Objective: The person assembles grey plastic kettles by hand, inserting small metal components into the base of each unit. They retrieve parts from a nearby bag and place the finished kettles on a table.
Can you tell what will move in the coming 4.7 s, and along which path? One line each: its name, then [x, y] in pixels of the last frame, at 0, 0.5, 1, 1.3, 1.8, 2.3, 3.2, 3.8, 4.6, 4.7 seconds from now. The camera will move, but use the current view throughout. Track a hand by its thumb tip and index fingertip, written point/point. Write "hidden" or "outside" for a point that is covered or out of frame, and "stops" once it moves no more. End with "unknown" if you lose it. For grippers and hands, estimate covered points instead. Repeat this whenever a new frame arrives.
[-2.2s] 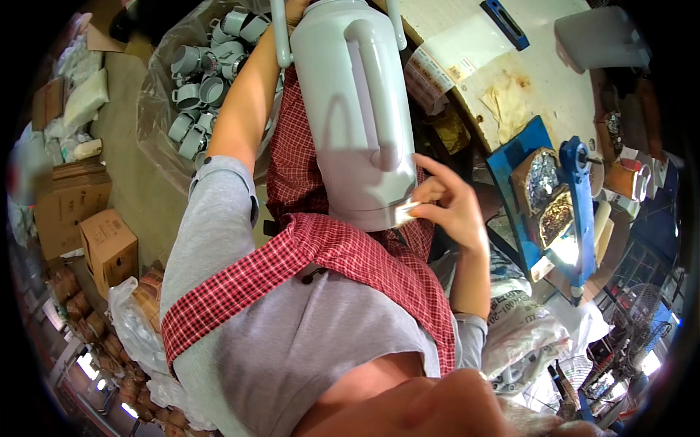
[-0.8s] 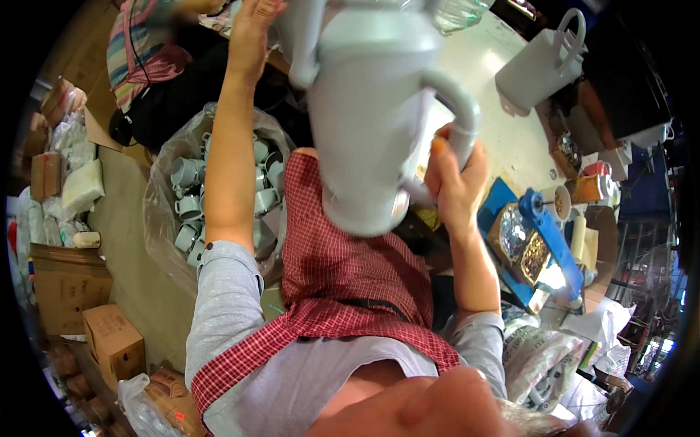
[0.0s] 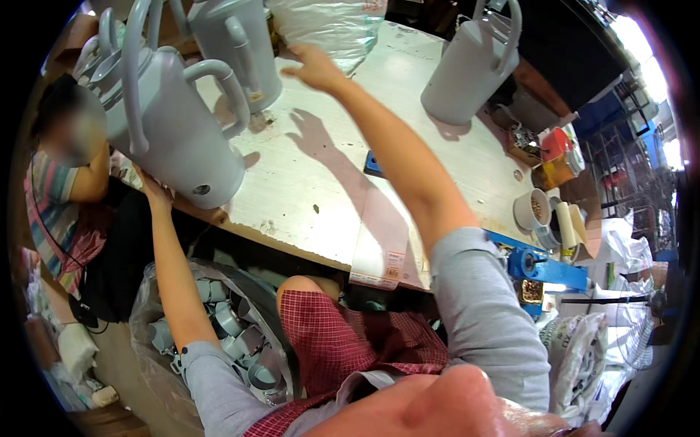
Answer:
grey plastic kettle: [468, 72] [460, 70] [360, 334] [369, 329] [380, 330] [382, 326] [357, 322] [342, 279] [451, 251] [463, 251]
left hand: [135, 163]/[145, 156] [136, 183]/[137, 152] [374, 282]/[398, 275] [408, 257]/[420, 264] [425, 290]/[426, 264] [412, 293]/[407, 259] [351, 279]/[325, 287] [228, 275]/[253, 263] [371, 241]/[382, 237] [396, 250]/[400, 243]
right hand: [279, 72]/[287, 50] [542, 8]/outside [498, 299]/[503, 287] [514, 264]/[521, 252] [531, 296]/[534, 292] [534, 254]/[537, 253] [494, 279]/[493, 274] [543, 255]/[551, 251] [542, 300]/[545, 294] [548, 301]/[550, 294]

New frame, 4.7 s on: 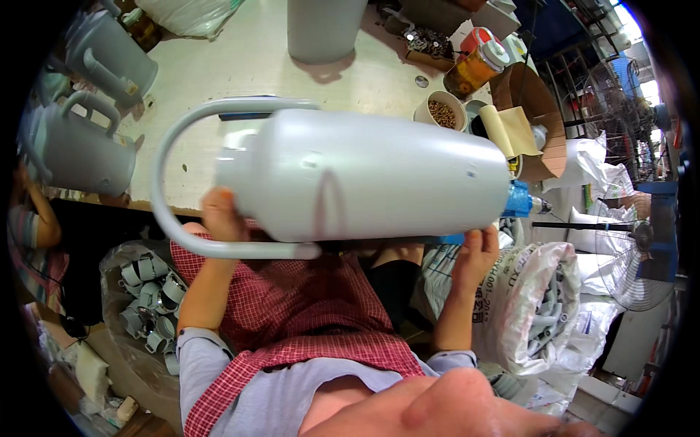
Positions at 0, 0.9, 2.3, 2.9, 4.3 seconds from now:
grey plastic kettle: [366, 177] [397, 172] [402, 184] [414, 182] [390, 184]
left hand: [222, 188]/[242, 180] [279, 177]/[283, 161] [343, 190]/[341, 177] [352, 191]/[346, 168] [263, 146]/[292, 148]
right hand: [470, 230]/[473, 220] [492, 266]/[510, 252] [437, 189]/[438, 151] [431, 178]/[434, 146] [436, 167]/[464, 127]

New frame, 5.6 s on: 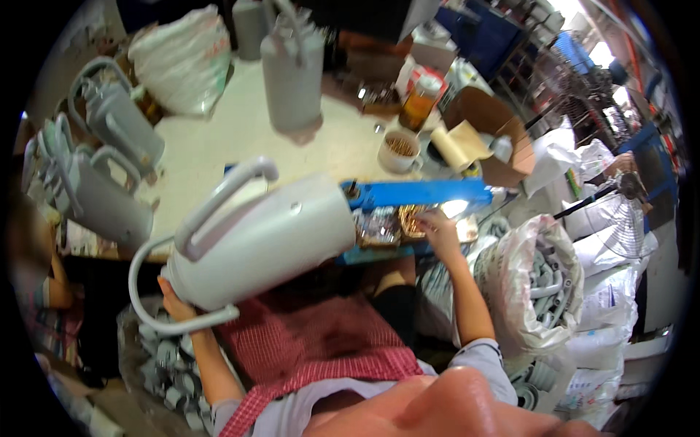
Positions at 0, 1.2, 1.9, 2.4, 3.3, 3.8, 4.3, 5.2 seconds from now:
grey plastic kettle: [262, 243] [255, 259] [264, 260] [269, 253] [313, 214] [302, 217] [304, 223] [265, 192]
grey plastic side handle: [219, 197] [193, 210] [213, 214] [219, 209] [288, 168] [293, 166] [296, 167] [254, 130]
left hand: [156, 281]/[174, 268] [147, 297]/[164, 279] [156, 293]/[176, 281] [157, 288]/[176, 274] [193, 232]/[213, 226] [186, 231]/[205, 228] [188, 228]/[208, 226] [202, 215]/[210, 208]
right hand: [419, 225]/[416, 217] [378, 221]/[374, 206] [398, 223]/[394, 219] [372, 181]/[368, 174] [402, 220]/[410, 213] [352, 161]/[349, 128] [361, 182]/[358, 154] [388, 217]/[402, 187]

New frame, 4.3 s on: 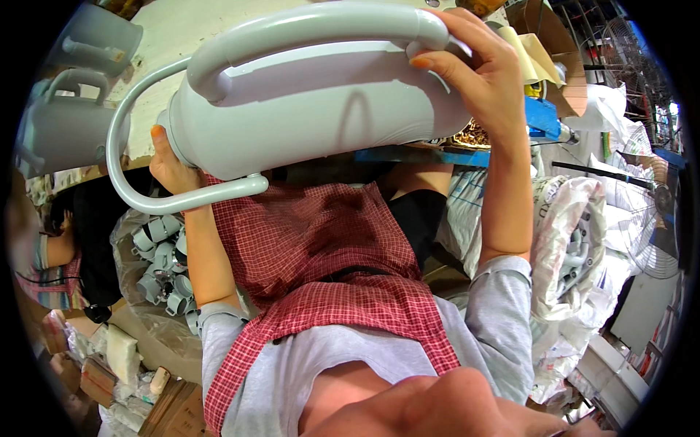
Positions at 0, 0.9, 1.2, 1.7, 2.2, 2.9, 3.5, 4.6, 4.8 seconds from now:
grey plastic kettle: [317, 109] [270, 64] [186, 95] [286, 211] [244, 247] [224, 287] [220, 257] [250, 246] [253, 243]
grey plastic side handle: [312, 27] outside [122, 85] [206, 180] [146, 231] [256, 316] [224, 285] [246, 256] [249, 250]
round grey threaded base cap: hidden hidden [487, 338] [437, 173] [387, 188] [325, 260] [311, 305] [330, 301] [333, 299]
small printed sticker: hidden hidden hidden hidden hidden hidden [279, 111] [326, 272] [324, 278]
left hand: [155, 130]/[184, 118] [179, 104]/[191, 91] [179, 129]/[198, 115] [158, 218]/[176, 194] [147, 265]/[164, 244] [130, 332]/[147, 327] [130, 208]/[149, 203] [150, 184]/[169, 182] [153, 183]/[170, 180]
right hand: [419, 62]/[421, 21] [452, 124]/[485, 90] [482, 340]/[498, 336] [414, 240]/[464, 183] [372, 284]/[385, 205] [308, 196]/[309, 202] [276, 116]/[278, 106] [323, 270]/[306, 244] [324, 279]/[309, 248]

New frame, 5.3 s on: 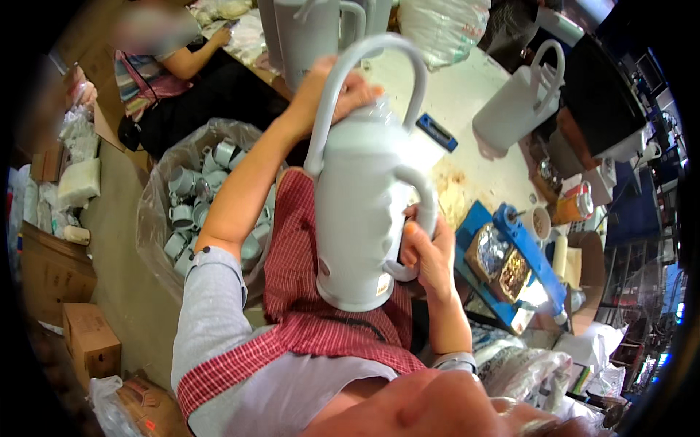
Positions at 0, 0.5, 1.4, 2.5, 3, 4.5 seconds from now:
grey plastic kettle: [359, 208] [389, 39] stops
grey plastic kettle: [516, 109] [516, 109] [508, 106] [381, 248] [369, 244] [341, 250]
grey plastic side handle: [424, 213] [422, 56] [389, 43] stops
round grey threaded base cap: [354, 299] [370, 101] hidden [369, 81] stops
small printed sticker: [384, 285] hidden hidden [386, 79] stops
left hand: [357, 85]/[349, 82] [301, 63]/[274, 52] [283, 119]/[290, 112] [425, 152]/[434, 172] [384, 159]/[398, 156] [367, 170]/[359, 174]
right hand: [407, 227]/[406, 212] [401, 58]/[404, 64] [586, 85]/[593, 74] [506, 273]/[510, 267] [514, 204]/[517, 210] [488, 260]/[492, 257]

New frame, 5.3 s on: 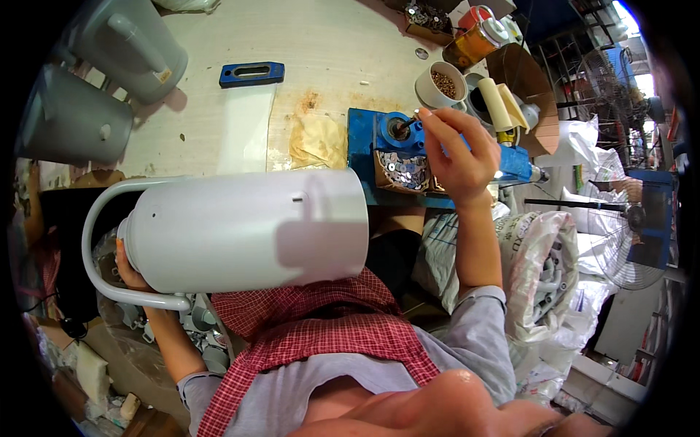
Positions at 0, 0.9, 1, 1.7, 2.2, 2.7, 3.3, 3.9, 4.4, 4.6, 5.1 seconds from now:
grey plastic kettle: [246, 232] [430, 146] [430, 146] [379, 123] [394, 131] [424, 147] [405, 134] stops
grey plastic side handle: hidden hidden hidden hidden [551, 278] [568, 185] [475, 116] [469, 107] [451, 121] stops
left hand: [118, 242]/[138, 223] [314, 148]/[329, 151] [313, 149]/[328, 151] [261, 128]/[278, 126] [262, 113]/[281, 121] [314, 134]/[324, 139] [342, 140]/[343, 147] [340, 142]/[343, 144] [345, 141]/[345, 145] [347, 145]/[342, 149] [346, 146]/[341, 149]
right hand: [426, 124]/[425, 112] [507, 204]/[510, 191] [506, 203]/[509, 190] [511, 234]/[529, 217] [552, 273]/[558, 274] [569, 196]/[581, 161] [468, 170]/[441, 151] [469, 121]/[463, 78] [444, 139]/[438, 103] [443, 137]/[436, 101] [437, 135]/[434, 103]

